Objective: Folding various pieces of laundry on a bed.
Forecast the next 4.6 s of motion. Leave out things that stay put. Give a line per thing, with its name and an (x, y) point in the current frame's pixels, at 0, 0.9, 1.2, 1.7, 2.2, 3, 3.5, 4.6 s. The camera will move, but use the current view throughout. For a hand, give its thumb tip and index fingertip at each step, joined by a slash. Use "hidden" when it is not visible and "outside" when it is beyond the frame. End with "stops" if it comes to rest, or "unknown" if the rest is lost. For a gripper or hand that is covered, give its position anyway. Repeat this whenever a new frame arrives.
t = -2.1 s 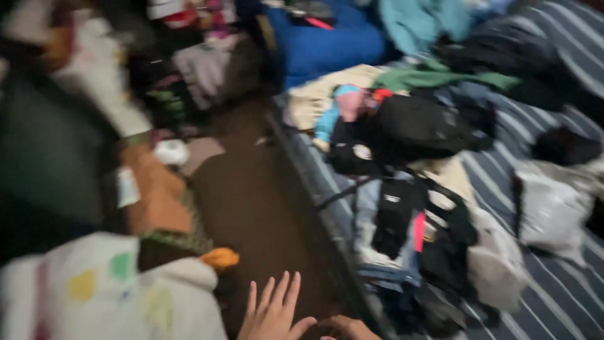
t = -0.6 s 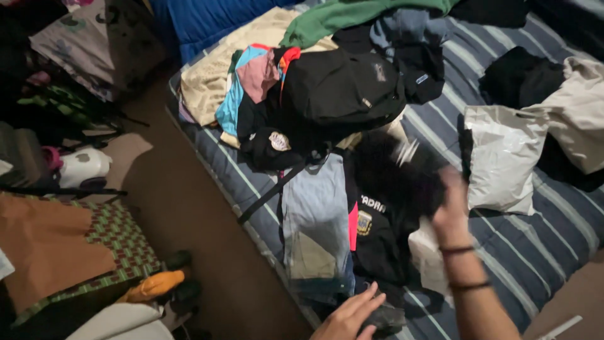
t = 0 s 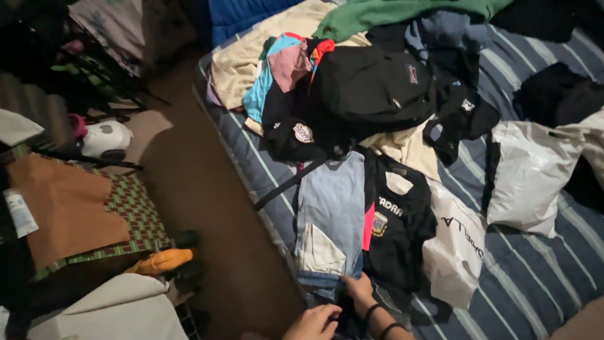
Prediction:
light blue jeans: (330, 222) (240, 251) (178, 273) (48, 332) (39, 331) outside outside (122, 280)
left hand: (336, 326)/(340, 310) (134, 322)/(140, 290) outside outside outside outside outside (82, 339)/(104, 334)
right hand: (342, 273)/(354, 272) (251, 282)/(257, 229) (191, 301)/(179, 270) outside/(64, 321) outside outside outside outside

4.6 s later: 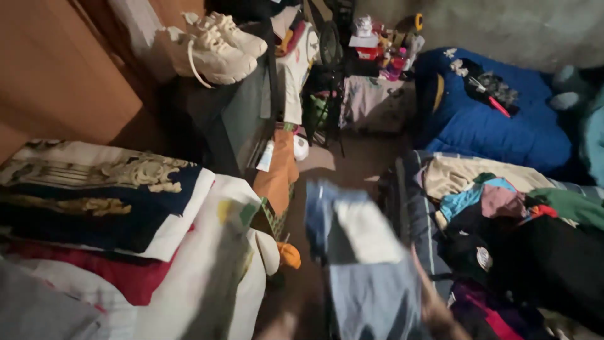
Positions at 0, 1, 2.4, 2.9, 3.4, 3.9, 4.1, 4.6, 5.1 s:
light blue jeans: (366, 260) (383, 264) (393, 250) (430, 210) (463, 209) (340, 260) (314, 265) (302, 243) (301, 257)
left hand: (342, 275)/(337, 282) (322, 328)/(335, 328) (293, 216)/(294, 204) (309, 226)/(309, 202) (310, 235)/(319, 224) (315, 231)/(326, 226) (310, 234)/(321, 229) (286, 259)/(303, 256) (286, 211)/(310, 212)
right hand: (417, 320)/(393, 281) (448, 264)/(421, 251) (454, 225)/(446, 207) (531, 182)/(532, 167) (546, 45)/(524, 54) (411, 188)/(401, 195) (398, 242)/(385, 252) (366, 264)/(365, 250) (358, 277)/(355, 259)

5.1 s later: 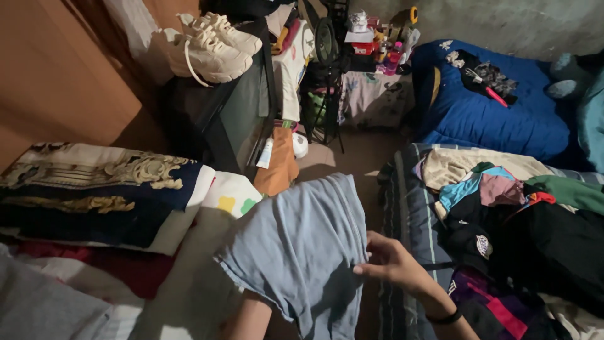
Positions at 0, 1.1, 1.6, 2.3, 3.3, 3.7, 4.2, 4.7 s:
light blue jeans: (302, 250) (362, 199) (343, 214) (188, 235) outside outside outside outside
left hand: (286, 207)/(309, 207) (318, 153)/(313, 147) (312, 176)/(287, 142) (130, 288)/outside outside outside outside outside
right hand: (358, 268)/(355, 250) (422, 139)/(416, 139) (396, 164)/(412, 125) (251, 165)/(240, 99) outside outside outside outside

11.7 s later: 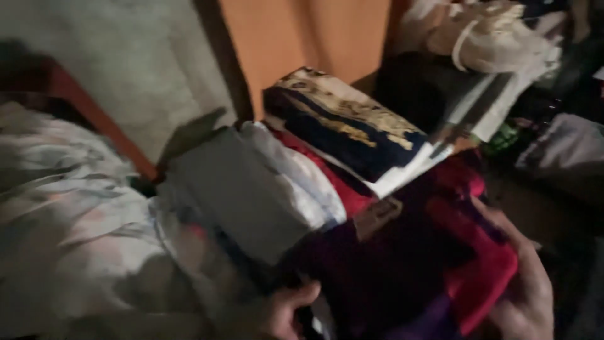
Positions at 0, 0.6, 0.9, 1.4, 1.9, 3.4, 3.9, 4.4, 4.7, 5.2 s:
light blue jeans: hidden (290, 277) (286, 275) (297, 268) (297, 261) stops
purple and pink jersey: (406, 260) (262, 216) (263, 215) (252, 210) (240, 204) hidden hidden hidden hidden hidden
left hand: (296, 273)/(315, 281) (210, 155)/(212, 161) (216, 160)/(213, 158) (284, 209)/(287, 166) (256, 273)/(238, 235) unknown
right hand: (504, 231)/(496, 197) (301, 240)/(317, 227) (297, 234)/(339, 203) (332, 272)/(336, 243) (323, 222)/(315, 199) outside outside outside outside outside

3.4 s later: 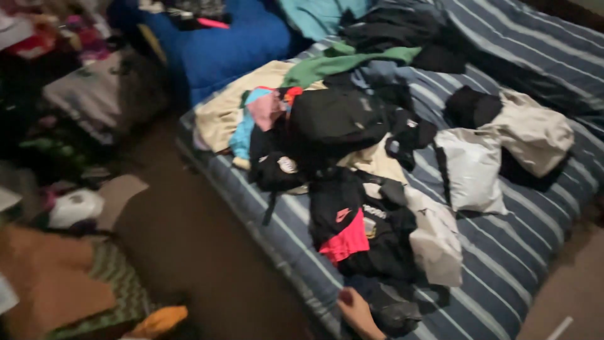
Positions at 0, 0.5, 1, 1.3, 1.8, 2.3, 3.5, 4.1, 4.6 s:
black and pink Nike shorts: (340, 222) (336, 217) (301, 268) (311, 225) (297, 228) (222, 295) outside outside hidden
right hand: (337, 301)/(340, 293) (343, 212)/(351, 214) (321, 266)/(321, 264) (333, 251)/(335, 255) (312, 240)/(316, 200) (248, 293)/(239, 274) outside outside outside

